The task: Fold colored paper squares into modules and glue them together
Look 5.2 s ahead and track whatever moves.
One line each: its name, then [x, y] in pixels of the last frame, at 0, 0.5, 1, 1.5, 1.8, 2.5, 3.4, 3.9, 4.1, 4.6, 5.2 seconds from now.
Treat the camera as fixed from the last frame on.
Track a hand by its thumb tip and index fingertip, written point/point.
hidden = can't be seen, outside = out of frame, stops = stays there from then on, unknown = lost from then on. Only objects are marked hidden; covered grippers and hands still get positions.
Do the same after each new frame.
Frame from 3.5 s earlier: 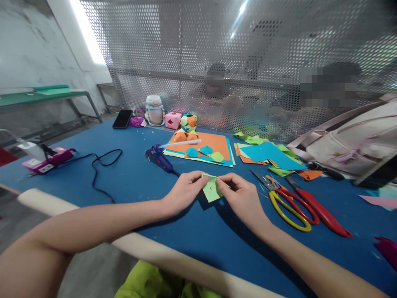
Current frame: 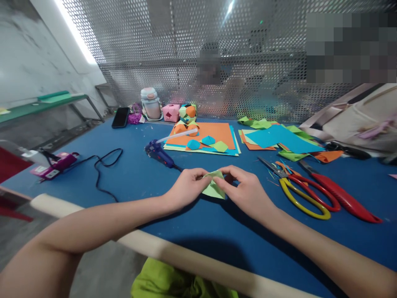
light green folded paper module: [214, 186] [213, 184] [213, 185] [215, 187] [213, 185] [214, 189] [212, 193] [213, 193] [214, 194] [213, 190] [215, 194]

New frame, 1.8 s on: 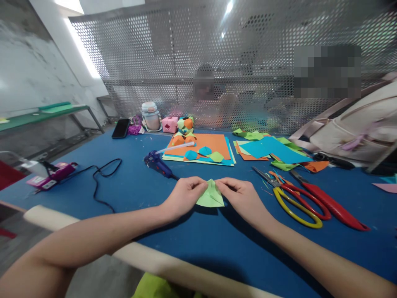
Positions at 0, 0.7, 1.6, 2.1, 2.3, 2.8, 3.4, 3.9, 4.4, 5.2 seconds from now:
light green folded paper module: [210, 195] [211, 199] [209, 202] [210, 203] [211, 204] [210, 200] [212, 204] [212, 204] [209, 201] [209, 206]
left hand: [209, 183]/[210, 192] [211, 185]/[212, 194] [210, 187]/[207, 194] [210, 187]/[209, 195] [211, 186]/[210, 195] [209, 184]/[208, 196] [209, 188]/[208, 200] [210, 189]/[210, 200] [207, 185]/[209, 191] [207, 190]/[209, 194]
right hand: [216, 182]/[210, 188] [215, 185]/[213, 192] [213, 187]/[212, 193] [212, 188]/[212, 194] [214, 188]/[214, 195] [214, 186]/[210, 187] [214, 188]/[210, 191] [214, 188]/[211, 193] [214, 189]/[213, 196] [213, 192]/[211, 197]

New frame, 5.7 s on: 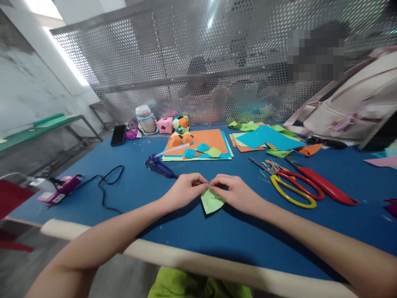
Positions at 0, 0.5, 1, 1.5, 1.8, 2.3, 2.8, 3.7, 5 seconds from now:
light green folded paper module: [212, 200] [211, 196] [215, 197] [219, 198] [218, 196] [218, 194] [219, 194] [218, 196] [219, 200]
left hand: [207, 186]/[209, 189] [206, 183]/[207, 184] [210, 186]/[218, 189] [213, 189]/[219, 191] [213, 187]/[215, 187] [215, 180]/[210, 184] [215, 181]/[212, 184] [211, 183]/[210, 186] [211, 187]/[211, 196]
right hand: [212, 188]/[210, 193] [214, 185]/[212, 190] [217, 185]/[214, 191] [223, 185]/[218, 191] [222, 185]/[218, 192] [223, 186]/[221, 195] [223, 185]/[220, 194] [222, 190]/[219, 195] [221, 190]/[218, 195]

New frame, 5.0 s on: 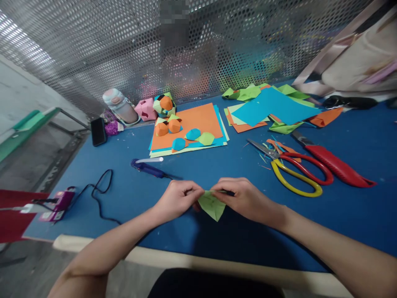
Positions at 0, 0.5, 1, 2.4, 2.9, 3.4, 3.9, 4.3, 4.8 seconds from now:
light green folded paper module: [212, 205] [214, 202] [211, 193] [211, 193] [209, 191] [211, 193] [212, 198] [214, 202] [214, 206]
left hand: [202, 191]/[204, 200] [207, 193]/[209, 197] [205, 187]/[206, 192] [210, 190]/[200, 191] [207, 184]/[209, 182] [206, 182]/[211, 187] [208, 186]/[210, 194] [211, 191]/[208, 201] [210, 191]/[207, 202]
right hand: [213, 194]/[210, 199] [216, 195]/[218, 201] [215, 189]/[215, 193] [216, 185]/[222, 196] [212, 186]/[215, 190] [215, 183]/[213, 191] [214, 184]/[211, 190] [213, 186]/[212, 194] [213, 186]/[212, 196]

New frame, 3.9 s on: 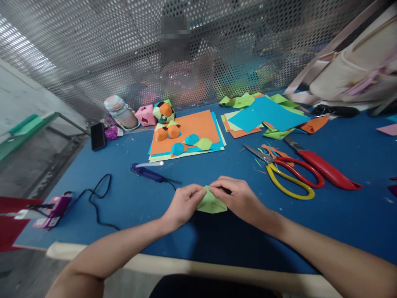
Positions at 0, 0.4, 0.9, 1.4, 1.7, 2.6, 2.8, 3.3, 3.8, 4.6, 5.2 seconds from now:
light green folded paper module: [211, 202] [212, 206] [213, 210] [211, 202] [207, 191] [201, 180] [194, 174] [185, 178] stops
orange paper square: [238, 132] [238, 132] [238, 132] [238, 132] [238, 132] [238, 132] [238, 132] [238, 132] [238, 132] [238, 132] [226, 126]
left hand: [207, 190]/[208, 197] [210, 194]/[206, 205] [208, 194]/[205, 205] [212, 193]/[215, 204] [207, 186]/[210, 194] [198, 182]/[201, 179] [187, 168]/[190, 165] [180, 173]/[180, 170] [178, 178]/[177, 168] [211, 258]/[222, 250] [215, 254]/[225, 244]
right hand: [212, 187]/[210, 194] [212, 189]/[210, 198] [211, 190]/[211, 199] [213, 188]/[209, 194] [212, 186]/[221, 197] [211, 185]/[215, 194] [215, 181]/[219, 190] [220, 179]/[220, 189] [219, 181]/[221, 193] [232, 138]/[241, 134] [235, 134]/[239, 133]

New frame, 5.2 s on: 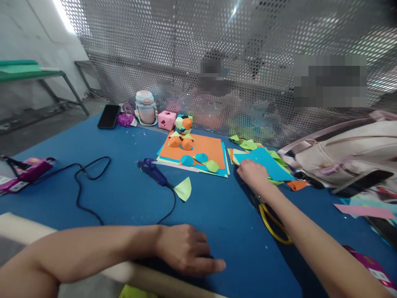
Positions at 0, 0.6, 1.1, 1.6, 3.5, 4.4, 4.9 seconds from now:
orange paper square: [234, 157] [241, 162] [243, 164] [242, 164] [234, 156] [235, 157] hidden
left hand: [209, 274]/[222, 266] [213, 269]/[222, 258] [212, 265]/[222, 256] [214, 260]/[221, 255] [208, 226]/[218, 214] [209, 226]/[220, 218] [238, 189]/[245, 190]
right hand: [240, 167]/[243, 168] [248, 168]/[249, 171] [248, 164]/[248, 168] [248, 163]/[251, 167] [235, 164]/[235, 160] [234, 164]/[234, 159] unknown

